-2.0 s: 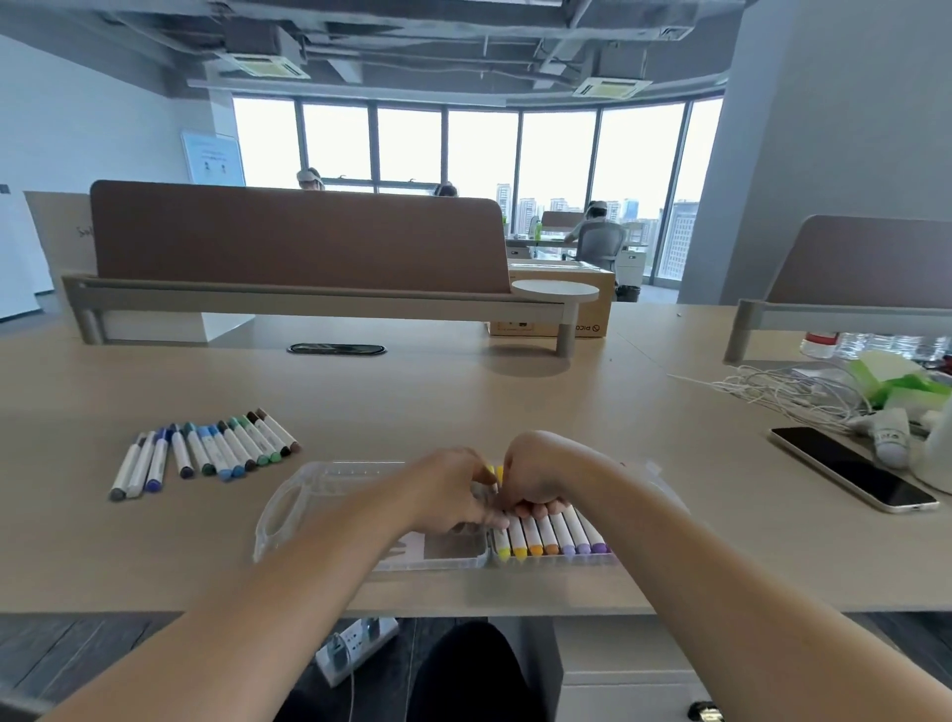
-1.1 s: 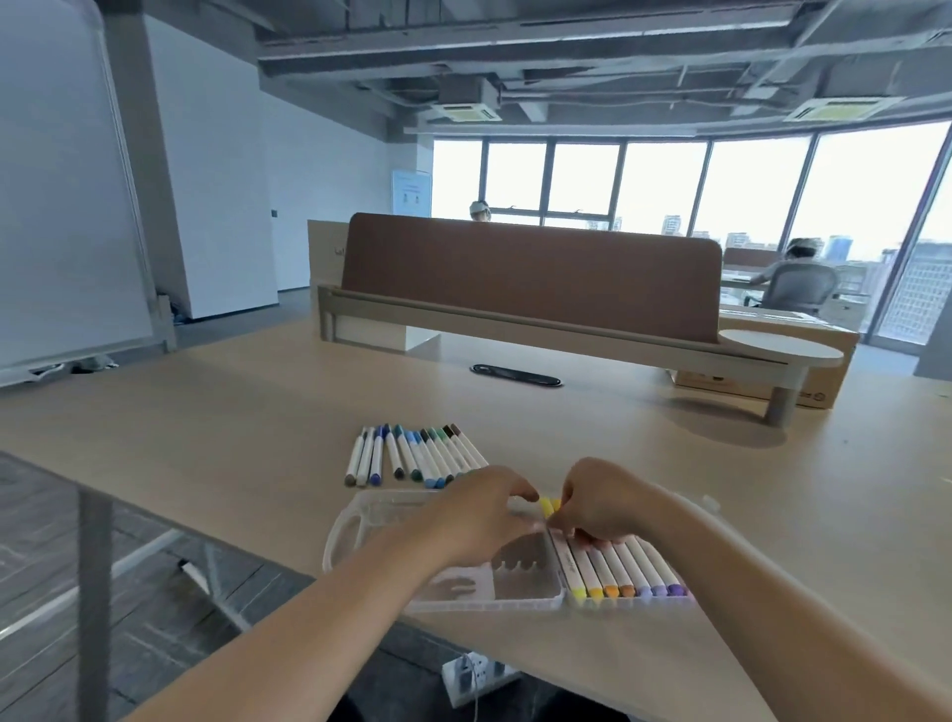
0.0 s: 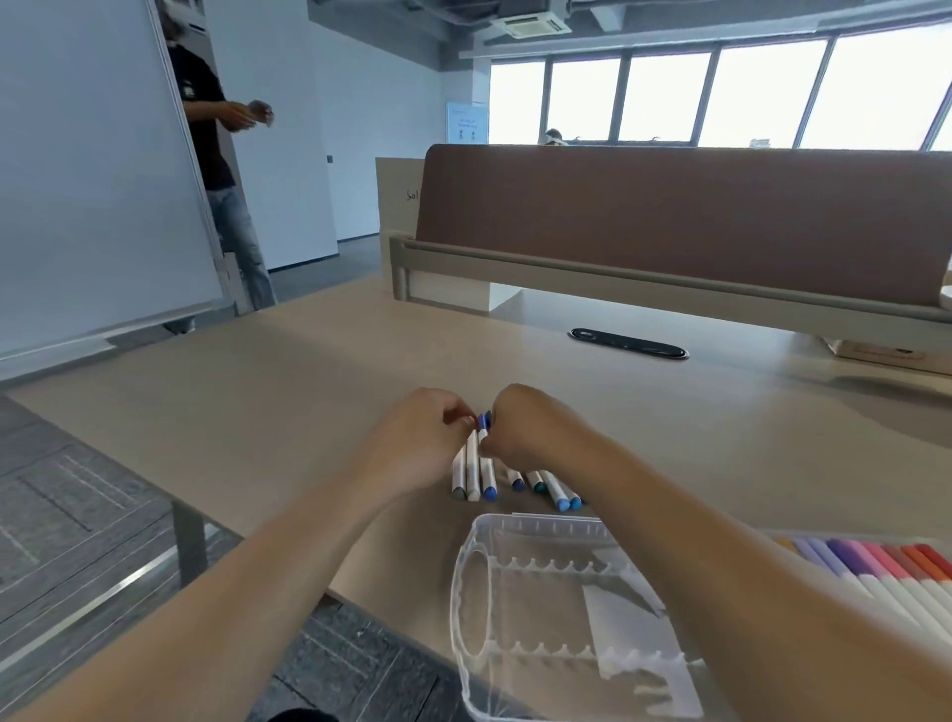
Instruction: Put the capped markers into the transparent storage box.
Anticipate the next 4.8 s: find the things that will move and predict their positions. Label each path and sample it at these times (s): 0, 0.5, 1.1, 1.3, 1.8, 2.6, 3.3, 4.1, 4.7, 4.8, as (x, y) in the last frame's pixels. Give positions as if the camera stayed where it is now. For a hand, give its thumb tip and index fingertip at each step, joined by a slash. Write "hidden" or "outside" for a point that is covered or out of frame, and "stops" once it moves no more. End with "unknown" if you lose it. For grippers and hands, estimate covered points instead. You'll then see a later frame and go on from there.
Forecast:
navy-capped marker: (510, 473) (497, 455) (497, 453) (507, 451) (705, 590) (744, 643) (739, 632) stops
royal blue-capped marker: (486, 459) (486, 459) (486, 459) (486, 459) (486, 459) (486, 459) (486, 459) (486, 456) (728, 616) (771, 670)
left hand: (466, 416)/(477, 429) (452, 426)/(455, 445) (466, 435)/(461, 463) (466, 437)/(463, 463) (631, 532)/(675, 509) (796, 663)/(739, 570) (622, 505)/(608, 473) (450, 439)/(466, 441) (661, 542)/(683, 523) (694, 579)/(709, 542)
right hand: (492, 441)/(504, 449) (489, 448)/(486, 462) (511, 451)/(506, 453) (517, 456)/(516, 451) (705, 576)/(741, 612) (750, 613)/(829, 651) (646, 523)/(650, 536) (493, 465)/(491, 465) (726, 614)/(760, 648) (752, 647)/(792, 680)

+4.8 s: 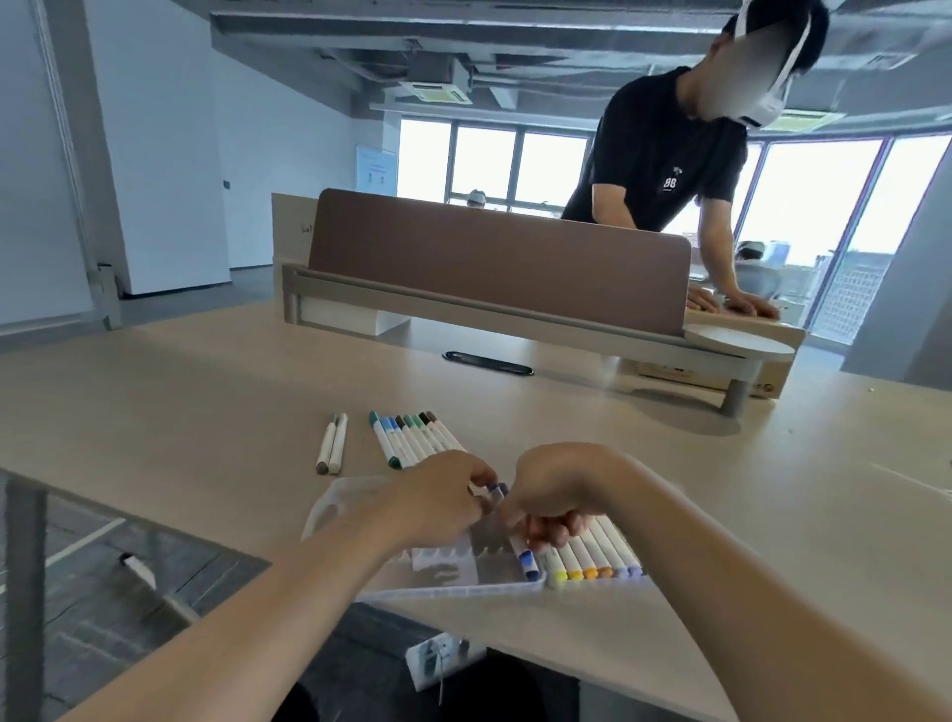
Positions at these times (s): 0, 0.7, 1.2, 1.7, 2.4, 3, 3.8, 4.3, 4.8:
sky blue-capped marker: (405, 442) (405, 442) (405, 447) (406, 453) (462, 486) (494, 544) stops
pale blue-capped marker: (396, 442) (396, 442) (396, 442) (396, 442) (396, 442) (396, 442) (396, 442) (379, 442) (449, 482)
left hand: (485, 501)/(502, 480) (529, 551)/(510, 505) (410, 428)/(421, 432) (372, 412)/(378, 426) (437, 456)/(450, 449) (511, 540)/(491, 501) (390, 429)/(398, 436) (356, 423)/(365, 432) (426, 476)/(442, 467)
right hand: (512, 534)/(529, 546) (506, 532)/(542, 537) (452, 463)/(466, 468) (413, 436)/(414, 437) (465, 476)/(478, 485) (498, 525)/(527, 537) (417, 464)/(435, 465) (388, 451)/(394, 445) (457, 484)/(469, 494)

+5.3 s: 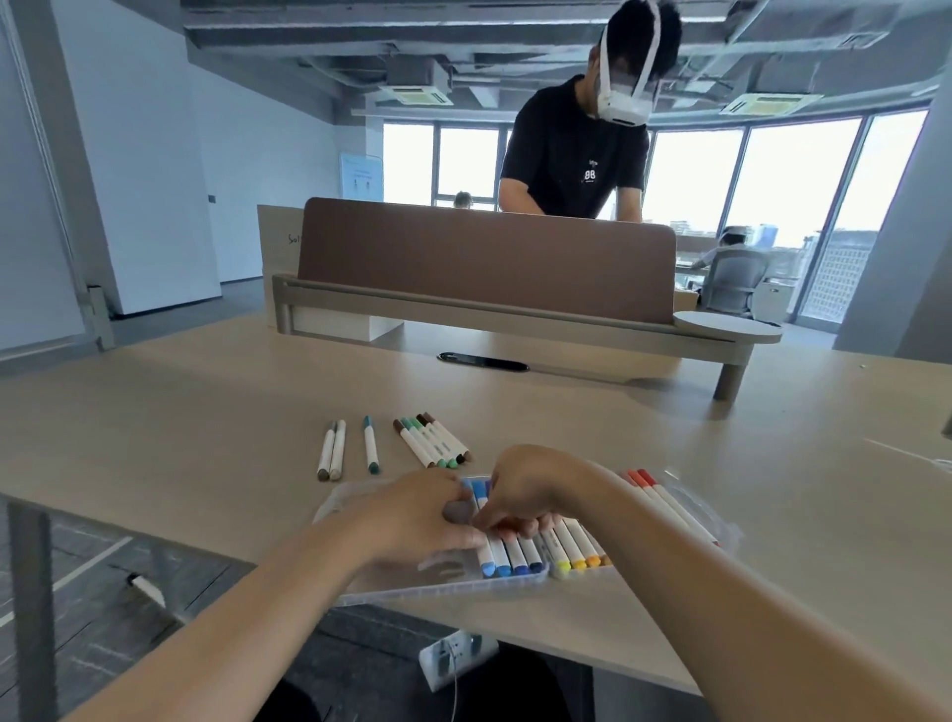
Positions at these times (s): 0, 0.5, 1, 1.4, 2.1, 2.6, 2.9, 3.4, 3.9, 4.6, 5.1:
teal-capped marker: (370, 445) (370, 445) (370, 445) (367, 436) (464, 535) (466, 545) stops
green-capped marker: (422, 444) (422, 444) (422, 444) (422, 444) (422, 444) (422, 444) (422, 444) (422, 444) (422, 444) (413, 447) (444, 504)
left hand: (485, 528)/(457, 536) (487, 530)/(480, 522) (348, 420)/(360, 434) (332, 427)/(341, 443) (450, 501)/(467, 477) (481, 543)/(480, 507) (486, 546)/(469, 505) (407, 429)/(416, 441) (396, 423)/(401, 439) (387, 432)/(388, 451) (417, 472)/(431, 456)
right hand: (478, 522)/(506, 530) (478, 525)/(506, 528) (399, 444)/(405, 442) (373, 447)/(379, 441) (464, 520)/(487, 533) (464, 520)/(496, 524) (464, 520)/(494, 525) (449, 448)/(461, 452) (435, 443)/(437, 441) (417, 443)/(419, 443) (443, 492)/(458, 498)

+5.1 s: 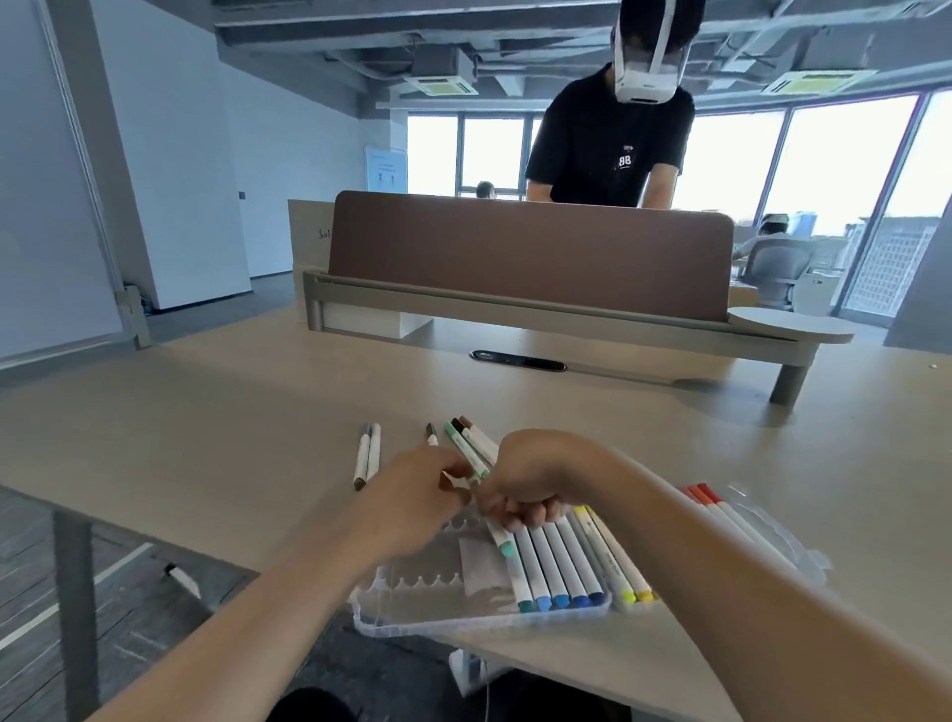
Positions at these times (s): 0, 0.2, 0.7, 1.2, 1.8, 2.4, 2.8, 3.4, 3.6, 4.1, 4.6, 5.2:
green-capped marker: (492, 523) (499, 558) (501, 568) (500, 564) (504, 570) stops
light green-capped marker: (467, 450) (467, 450) (467, 450) (467, 450) (459, 442) (480, 552) (487, 556) (484, 566) stops
dark brown-capped marker: (433, 438) (433, 438) (433, 438) (433, 438) (433, 438) (433, 438) (433, 438) (433, 438) (433, 438) (433, 438) (433, 452) (466, 564)
left hand: (464, 487)/(478, 469) (492, 520)/(501, 514) (531, 594)/(509, 520) (491, 514)/(490, 491) (424, 434)/(424, 453) (466, 507)/(487, 480) (503, 559)/(488, 503) (511, 590)/(475, 549) (519, 600)/(478, 562) (441, 478)/(451, 469) (402, 445)/(409, 453) (441, 508)/(459, 492)
right hand: (493, 510)/(510, 519) (499, 536)/(522, 549) (491, 537)/(520, 544) (497, 520)/(524, 539) (483, 444)/(475, 443) (482, 540)/(510, 559) (496, 529)/(517, 551) (475, 542)/(512, 555) (478, 543)/(514, 553) (482, 486)/(501, 507) (435, 455)/(444, 458) (468, 540)/(491, 564)

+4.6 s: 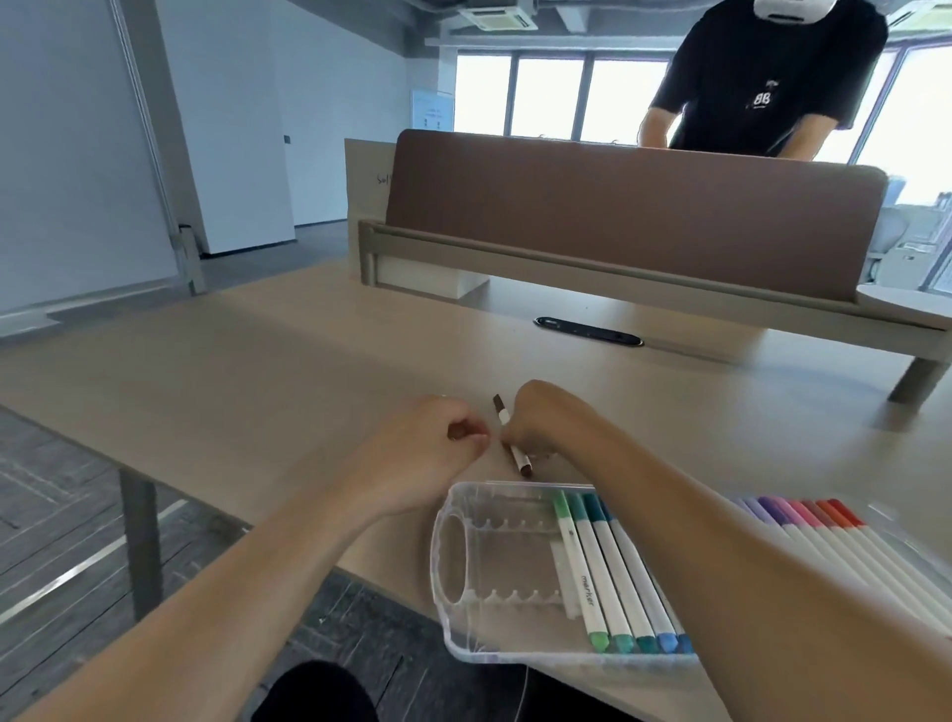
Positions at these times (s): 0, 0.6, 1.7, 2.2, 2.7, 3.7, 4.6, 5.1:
dark brown-capped marker: (513, 436) (567, 577) (559, 574) (552, 581) stops
light brown-capped marker: (569, 425) (569, 425) (569, 425) (569, 425) (579, 424) (551, 594) stops
left hand: (487, 431)/(494, 440) (540, 514)/(556, 493) (586, 605)/(555, 549) (558, 436)/(563, 441) (564, 425)/(573, 433) (585, 616)/(560, 562) (577, 598)/(555, 557) (406, 426)/(428, 440)
right hand: (511, 438)/(523, 443) (567, 551)/(599, 585) (558, 560)/(617, 582) (592, 443)/(603, 449) (583, 433)/(598, 432) (560, 565)/(611, 604) (541, 547)/(601, 596) (453, 440)/(475, 446)

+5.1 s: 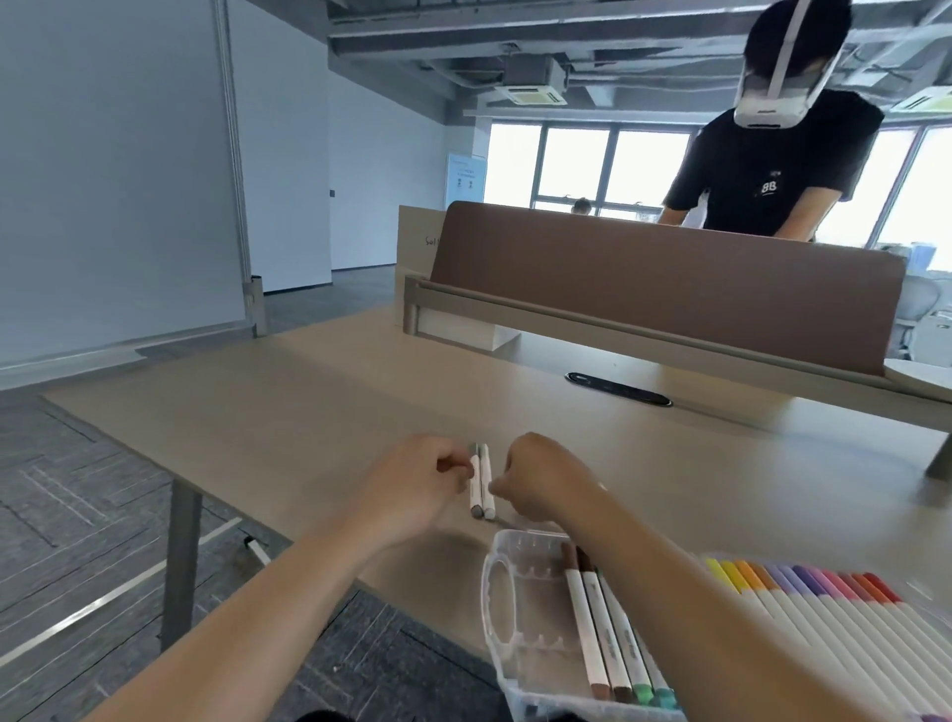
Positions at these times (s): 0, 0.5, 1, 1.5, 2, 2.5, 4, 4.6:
gray-capped marker: (476, 482) (464, 482) (466, 467) (568, 576) (570, 630) (569, 630) stops
white-capped marker: (486, 481) (486, 481) (486, 481) (486, 481) (486, 481) (486, 481) (548, 617) (547, 623)
left hand: (460, 470)/(480, 484) (432, 459)/(448, 466) (438, 466)/(444, 479) (540, 529)/(550, 509) (593, 650)/(556, 616) (586, 645)/(563, 604) (540, 566)/(537, 592) (563, 647)/(550, 573)
right hand: (496, 485)/(518, 492) (476, 464)/(471, 464) (470, 466)/(473, 470) (562, 567)/(596, 600) (562, 599)/(611, 625) (570, 599)/(616, 618) (537, 577)/(576, 615) (545, 594)/(582, 613)

